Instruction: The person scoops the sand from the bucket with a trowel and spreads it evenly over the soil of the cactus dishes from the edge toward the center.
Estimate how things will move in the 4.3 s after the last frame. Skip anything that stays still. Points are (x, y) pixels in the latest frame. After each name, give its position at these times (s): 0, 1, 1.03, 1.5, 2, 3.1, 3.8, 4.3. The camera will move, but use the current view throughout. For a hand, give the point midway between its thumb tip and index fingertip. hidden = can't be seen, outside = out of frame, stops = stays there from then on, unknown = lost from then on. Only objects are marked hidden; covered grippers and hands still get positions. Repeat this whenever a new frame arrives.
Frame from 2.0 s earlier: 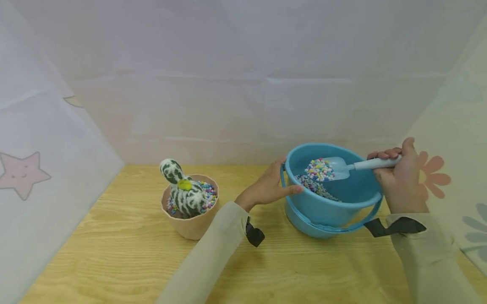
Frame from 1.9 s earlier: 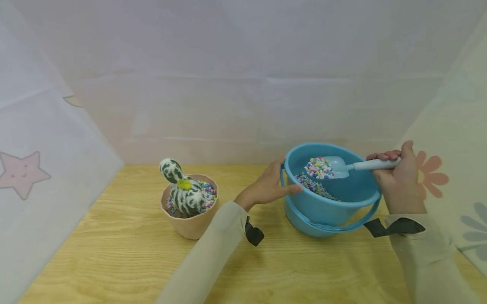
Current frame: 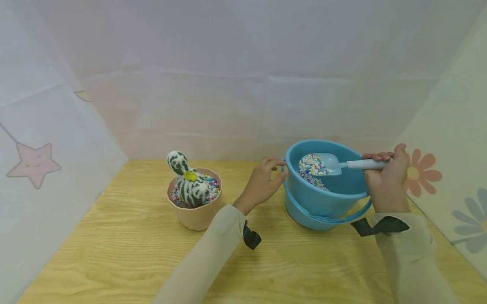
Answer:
light blue plastic trowel: (342, 165) (327, 162) (328, 162) (320, 160) (307, 160) (270, 165) (252, 175) (247, 184)
left hand: (292, 169) (278, 173) (278, 173) (270, 182) (259, 197) (225, 219) (206, 215) (189, 203)
right hand: (406, 151) (390, 148) (390, 148) (377, 146) (362, 143) (318, 142) (298, 150) (293, 158)

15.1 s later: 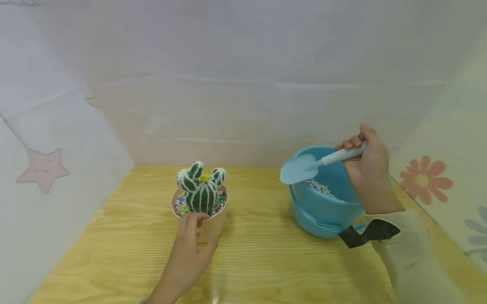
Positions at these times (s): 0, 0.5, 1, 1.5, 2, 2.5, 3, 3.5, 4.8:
light blue plastic trowel: (320, 163) (354, 160) (359, 167) (349, 177) (330, 176) (333, 175) (350, 168) (352, 166) (324, 163)
left hand: (217, 228) (259, 202) (289, 169) (304, 168) (307, 172) (306, 171) (307, 171) (302, 171) (271, 188)
right hand: (370, 131) (408, 128) (386, 137) (357, 151) (350, 147) (377, 143) (407, 148) (414, 150) (382, 142)

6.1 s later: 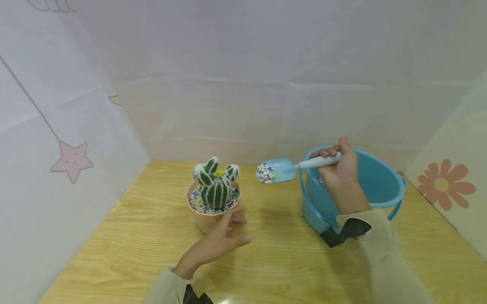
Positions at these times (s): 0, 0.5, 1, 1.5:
light blue plastic trowel: (297, 166) (279, 173) (271, 184) (266, 189)
left hand: (253, 221) (233, 230) (215, 225) (195, 213)
right hand: (348, 142) (327, 148) (318, 159) (313, 164)

